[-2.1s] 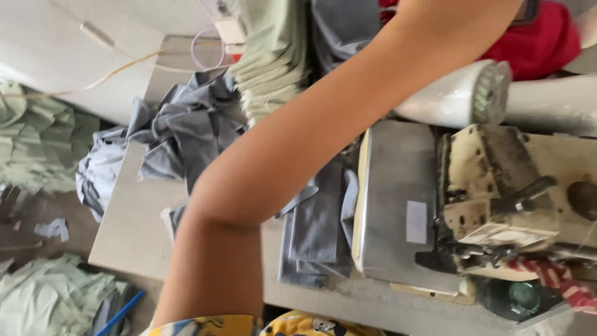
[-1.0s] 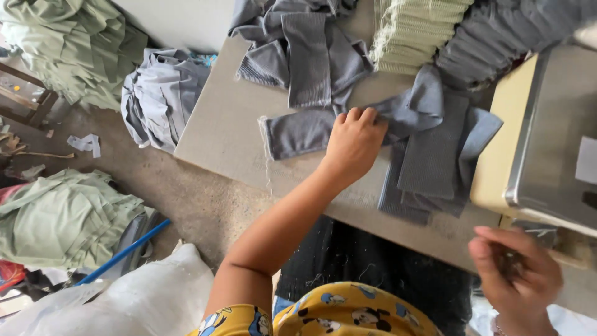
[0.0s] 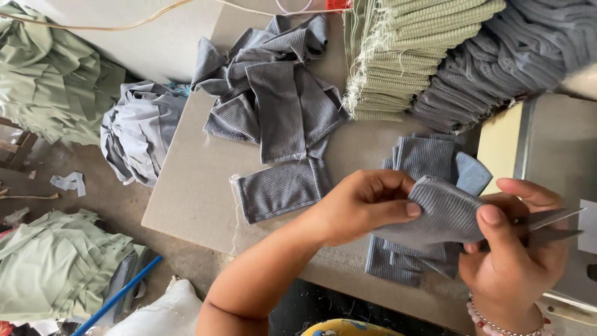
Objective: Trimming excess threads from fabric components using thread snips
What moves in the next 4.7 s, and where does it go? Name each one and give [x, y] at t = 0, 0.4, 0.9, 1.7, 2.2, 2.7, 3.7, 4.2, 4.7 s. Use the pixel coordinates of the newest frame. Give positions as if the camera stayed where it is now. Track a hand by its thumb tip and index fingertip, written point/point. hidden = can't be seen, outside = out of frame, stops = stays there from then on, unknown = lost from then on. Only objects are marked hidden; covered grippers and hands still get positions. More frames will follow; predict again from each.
gray ribbed fabric cuff: [435, 214] [444, 227] [443, 210] [483, 214] [460, 195] [419, 206] [408, 227] [409, 225] [414, 229]
dark metal thread snips: [546, 227] [549, 231] [525, 222] [517, 254] [508, 234] [441, 249] [468, 219] [465, 214] [470, 221]
left hand: [418, 211]/[420, 210] [418, 193]/[415, 210] [422, 203]/[422, 206] [422, 210]/[426, 214] [412, 193]/[428, 194] [413, 185]/[412, 188] [417, 189]/[428, 191] [419, 192]/[430, 190] [423, 200]/[428, 204]
right hand: [489, 208]/[506, 187] [506, 213]/[518, 200] [479, 225]/[492, 172] [555, 225]/[544, 248] [473, 220]/[500, 212] [413, 237]/[426, 205] [444, 217]/[471, 197] [442, 217]/[464, 200] [453, 221]/[465, 207]

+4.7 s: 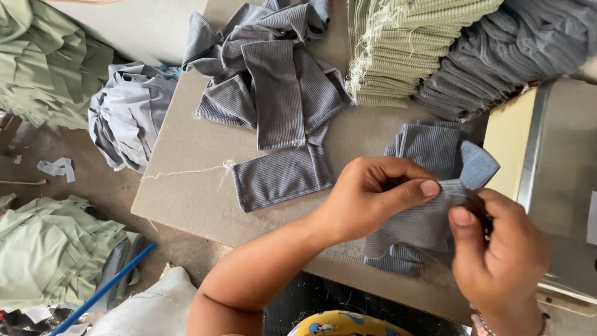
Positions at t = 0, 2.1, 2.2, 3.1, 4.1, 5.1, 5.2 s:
gray ribbed fabric cuff: [418, 219] [388, 131] [408, 155] [402, 197] [398, 201] [405, 205] [406, 205]
dark metal thread snips: [479, 211] hidden hidden [491, 197] [547, 277] [510, 262] [524, 267]
left hand: [434, 189]/[438, 193] [351, 104]/[353, 112] [371, 119]/[366, 128] [416, 174]/[424, 171] [424, 181]/[417, 175] [436, 193]/[417, 190] [437, 193]/[419, 190]

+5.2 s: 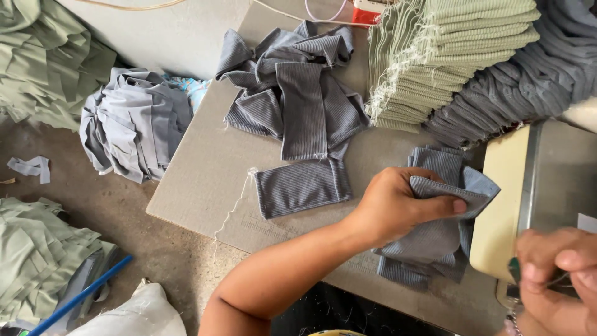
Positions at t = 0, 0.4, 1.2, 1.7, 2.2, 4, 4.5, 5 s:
gray ribbed fabric cuff: [434, 217] [440, 220] [436, 223] [437, 226] [435, 216] [442, 227] [445, 238] [437, 218]
dark metal thread snips: [536, 276] [511, 233] [494, 213] [529, 261] [505, 243] [533, 259] [522, 269] [518, 252]
left hand: [465, 206]/[445, 204] [456, 197]/[453, 200] [457, 200]/[452, 204] [461, 206]/[446, 205] [461, 200]/[446, 203] [463, 200]/[442, 215] [476, 223]/[429, 224] [454, 194]/[442, 208]
right hand: [528, 277]/[560, 258] [485, 232]/[515, 202] [473, 212]/[499, 207] outside/[589, 244] [479, 218]/[490, 200] [500, 265]/[493, 233] [495, 227]/[495, 239] [563, 293]/[588, 235]

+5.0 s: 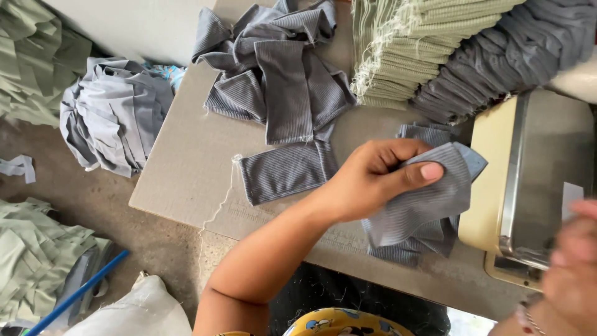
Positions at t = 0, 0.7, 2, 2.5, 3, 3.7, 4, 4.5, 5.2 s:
gray ribbed fabric cuff: [286, 172] [286, 172] [286, 172] [286, 172] [313, 183] [368, 251] [359, 267] [368, 286] [384, 289]
gray ribbed fabric cuff: [285, 92] [285, 92] [285, 92] [285, 92] [285, 92] [317, 159] [314, 168] [320, 168] [320, 168]
dark metal thread snips: [503, 226] [497, 201] hidden hidden hidden [412, 236] [368, 222] [381, 221] [423, 270]
left hand: [436, 170]/[426, 185] [443, 171]/[450, 173] [186, 257]/[222, 239] [297, 199]/[292, 180] [307, 197]/[308, 200] [354, 279]/[369, 278] [350, 297]/[362, 300] [349, 303]/[360, 299] [326, 244]/[338, 248]
right hand: [547, 264]/[572, 205] [467, 191]/[491, 175] unknown

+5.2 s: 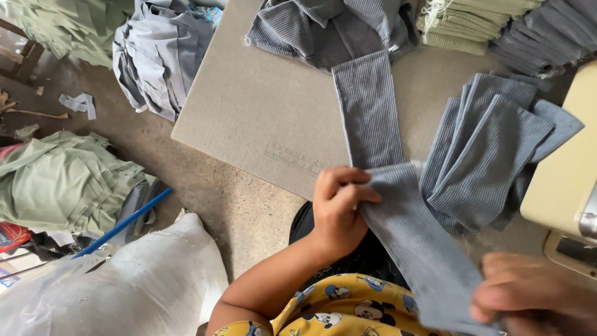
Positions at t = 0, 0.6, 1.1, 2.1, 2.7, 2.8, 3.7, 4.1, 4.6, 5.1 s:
gray ribbed fabric cuff: [424, 247] [417, 240] [431, 234] [463, 271] [428, 233] [430, 233] [428, 224] stops
dark metal thread snips: [472, 236] [506, 285] [519, 281] [560, 270] [548, 267] [554, 271] [495, 253] [479, 235] stops
left hand: [365, 194]/[378, 199] [359, 218]/[370, 226] [350, 201]/[358, 208] [437, 295]/[459, 202] [429, 216]/[414, 225] [429, 218]/[413, 225] [435, 220]/[441, 224] [432, 219]/[442, 222] [434, 220]/[445, 224] [432, 219]/[444, 218]
right hand: [506, 312]/[479, 309] [484, 293]/[457, 267] [525, 291]/[529, 290] [535, 274]/[508, 287] [489, 250]/[512, 227] [494, 254]/[516, 232] [471, 258]/[493, 233] [463, 242]/[486, 217] [460, 239]/[480, 214] [460, 241]/[480, 218]

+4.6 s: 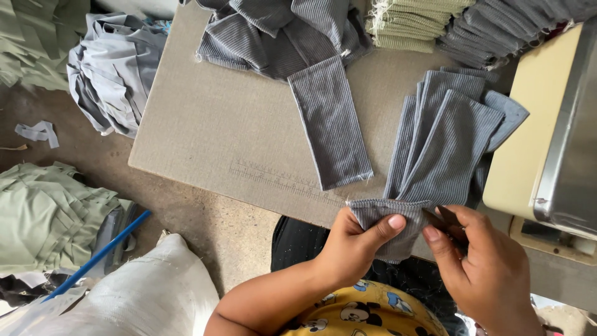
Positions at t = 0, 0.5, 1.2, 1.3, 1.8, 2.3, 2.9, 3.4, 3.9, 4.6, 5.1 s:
dark metal thread snips: [447, 226] [446, 228] [442, 227] [443, 228] [441, 229] [438, 228] [436, 226] [439, 229] [437, 226] [453, 243] [455, 241]
left hand: [401, 220]/[413, 222] [400, 220]/[412, 217] [407, 228]/[414, 219] [411, 226]/[412, 221] [406, 220]/[404, 219] [406, 223]/[408, 213] [410, 221]/[409, 210] [412, 221]/[402, 227] [411, 225]/[407, 225] [414, 223]/[417, 228] [413, 223]/[406, 224]
right hand: [430, 234]/[446, 208] [431, 236]/[447, 211] [428, 234]/[441, 210] [428, 236]/[443, 212] [427, 238]/[442, 213] [429, 236]/[438, 215] [427, 227]/[437, 212] [422, 238]/[438, 214] [420, 233]/[438, 212] [434, 248]/[442, 235] [427, 223]/[428, 213]

